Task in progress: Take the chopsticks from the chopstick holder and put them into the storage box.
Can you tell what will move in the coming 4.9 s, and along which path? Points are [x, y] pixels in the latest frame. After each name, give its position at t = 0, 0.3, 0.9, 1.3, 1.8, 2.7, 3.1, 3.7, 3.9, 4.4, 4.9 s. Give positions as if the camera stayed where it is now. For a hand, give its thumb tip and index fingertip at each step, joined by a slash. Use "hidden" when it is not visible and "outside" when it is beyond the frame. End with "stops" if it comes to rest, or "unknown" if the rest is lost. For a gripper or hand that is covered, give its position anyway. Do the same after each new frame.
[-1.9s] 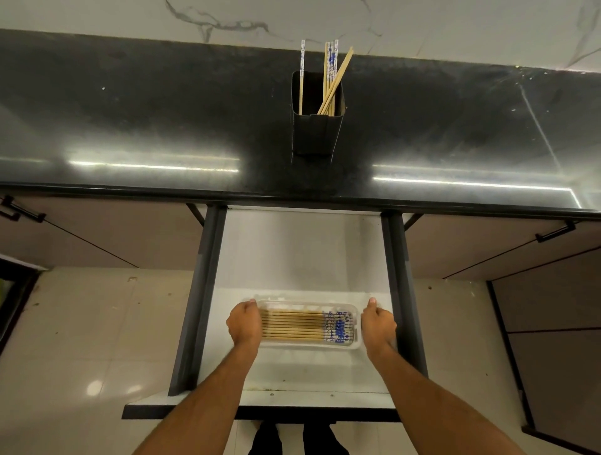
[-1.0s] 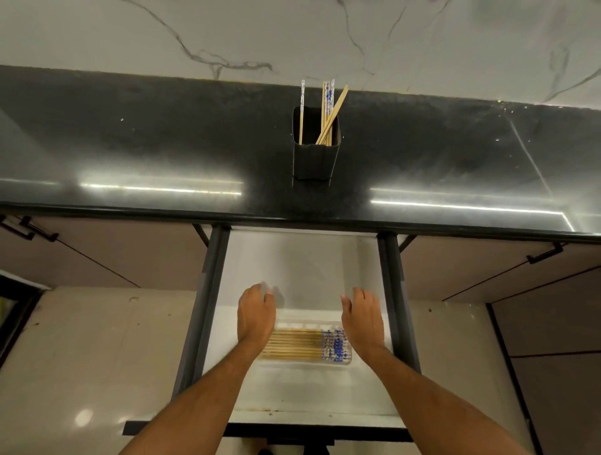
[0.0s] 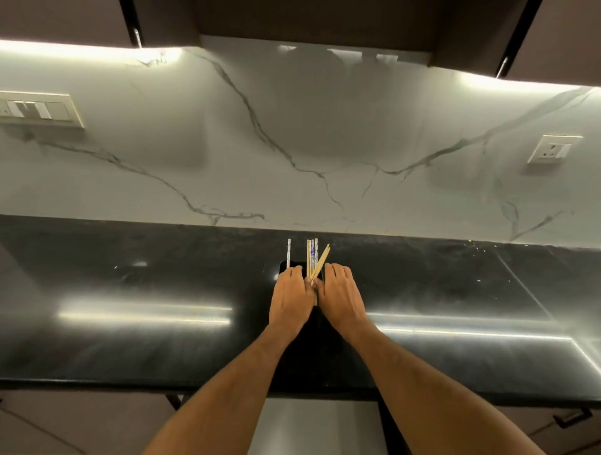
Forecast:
large bunch of wooden chopsticks with blue-white ends: [314, 269] [314, 269] [309, 266] [310, 265] [311, 264] [311, 263] [317, 260] [319, 264] [320, 260] [327, 244] [327, 275]
single wooden chopstick with blue-white end: hidden hidden hidden hidden hidden hidden hidden hidden hidden [329, 224] [331, 254]
left hand: [306, 275]/[304, 271] [308, 269]/[309, 268] [305, 276]/[309, 279] [309, 274]/[309, 275] [310, 274]/[309, 276] [306, 273]/[311, 275] [313, 274]/[317, 275] [303, 278]/[312, 283] [303, 273]/[312, 281] [327, 243]/[334, 244] [330, 283]/[338, 282]
right hand: [316, 276]/[322, 272] [319, 265]/[324, 257] [310, 258]/[313, 253] [304, 259]/[310, 258] [307, 258]/[310, 257] [307, 252]/[308, 248] [312, 244]/[315, 237] [315, 247]/[316, 242] [317, 242]/[317, 238] [330, 214]/[329, 209] [331, 236]/[332, 231]

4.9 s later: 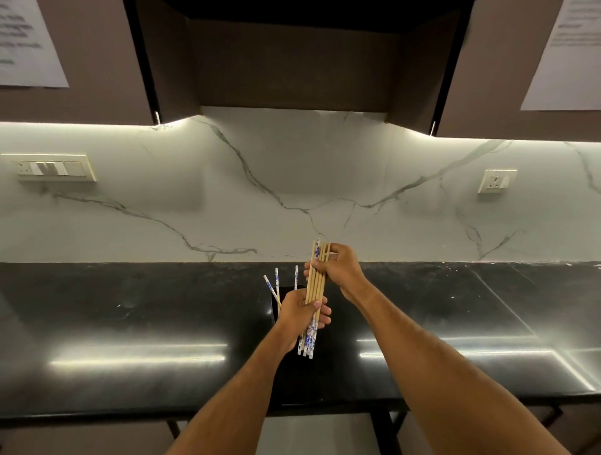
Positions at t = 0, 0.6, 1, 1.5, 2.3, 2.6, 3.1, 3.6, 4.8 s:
large bunch of wooden chopsticks with blue-white ends: [315, 297] [307, 336] [295, 305] [289, 284] [292, 284] [285, 284] [279, 295] [282, 300] [304, 400]
single wooden chopstick with blue-white end: [316, 277] [326, 262] [320, 228] [294, 277] hidden hidden hidden hidden hidden
left hand: [316, 301]/[323, 300] [309, 339]/[318, 339] [298, 303]/[306, 301] [294, 281]/[302, 280] [300, 287]/[301, 281] [296, 290]/[298, 284] [290, 299]/[293, 292] [293, 306]/[297, 298] [280, 411]/[280, 402]
right hand: [315, 262]/[315, 257] [342, 226]/[338, 221] [339, 244]/[344, 238] [317, 304]/[317, 291] [343, 308]/[303, 308] [335, 301]/[295, 306] [302, 327]/[302, 323] [304, 334]/[306, 336] [336, 393]/[335, 393]

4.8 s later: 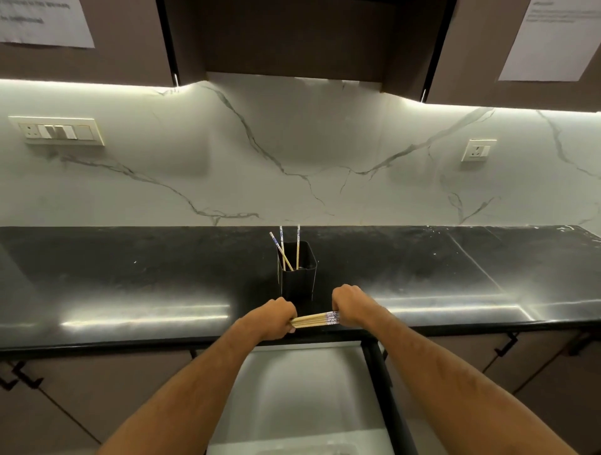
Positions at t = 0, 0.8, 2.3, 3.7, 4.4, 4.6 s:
large bunch of wooden chopsticks with blue-white ends: [313, 321] [311, 452] outside outside outside hidden
left hand: [294, 329]/[293, 324] outside outside outside [295, 315]/[286, 294] [292, 275]/[284, 258]
right hand: [338, 315]/[338, 315] [344, 451]/[343, 452] outside outside/[326, 454] [311, 315]/[321, 291] [306, 279]/[315, 256]

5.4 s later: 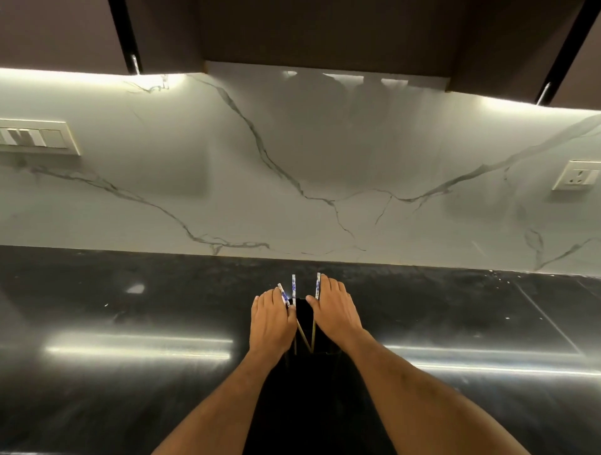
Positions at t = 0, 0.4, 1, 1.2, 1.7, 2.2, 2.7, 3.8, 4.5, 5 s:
bunch of three wooden chopsticks with blue-white ends: [301, 320] [301, 322] [302, 315] [308, 310] [322, 287] [331, 318] [324, 355] [288, 348] [311, 353] outside
left hand: [289, 303]/[288, 300] [293, 299]/[301, 299] [290, 306]/[301, 292] [290, 295]/[293, 279] [320, 280]/[330, 282] [343, 313]/[350, 312] [339, 349]/[347, 344] [295, 354]/[306, 343] [310, 376]/[313, 385] outside
right hand: [309, 294]/[321, 274] [297, 298]/[304, 278] [296, 290]/[299, 281] [300, 278]/[312, 253] [320, 247]/[327, 214] [337, 264]/[342, 222] [330, 282]/[353, 226] [316, 400]/[318, 402] [354, 386]/[342, 352] outside

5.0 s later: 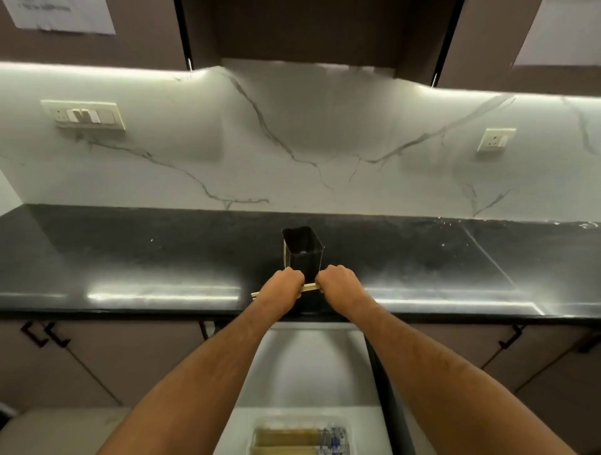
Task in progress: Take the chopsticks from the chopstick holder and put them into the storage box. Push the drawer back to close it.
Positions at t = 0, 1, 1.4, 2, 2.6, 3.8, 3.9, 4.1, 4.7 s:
bunch of three wooden chopsticks with blue-white ends: [302, 288] [302, 429] [300, 430] [301, 430] [299, 429] [301, 433] [302, 433] [301, 433] [302, 439]
left hand: [297, 292]/[298, 291] [287, 446]/[289, 431] [281, 448]/[285, 427] [286, 445]/[287, 424] [252, 428]/[259, 427] [254, 433]/[261, 439] [255, 431]/[262, 437] [256, 431]/[262, 439] [283, 446]/[275, 423]
right hand: [327, 286]/[324, 288] [320, 445]/[320, 431] [319, 448]/[319, 431] [318, 447]/[320, 431] [351, 423]/[343, 433] [350, 436]/[347, 437] [350, 437]/[347, 438] [349, 436]/[348, 438] [328, 444]/[342, 419]

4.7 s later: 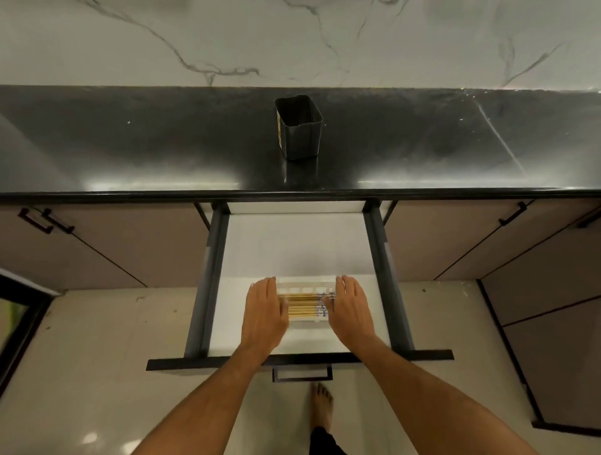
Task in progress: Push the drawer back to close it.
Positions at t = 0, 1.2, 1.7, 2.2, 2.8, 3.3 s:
white-lined kitchen drawer with dark sides: [298, 286] [298, 291] [299, 258] [296, 219] stops
left hand: [284, 299]/[276, 283] [294, 403]/[297, 375] [291, 347]/[298, 323] [288, 285]/[295, 269] [292, 243]/[295, 229] [288, 229]/[292, 224]
right hand: [326, 297]/[339, 280] [306, 393]/[302, 376] [310, 341]/[303, 330] [305, 273]/[301, 269] [303, 242]/[300, 233] [304, 226]/[302, 220]

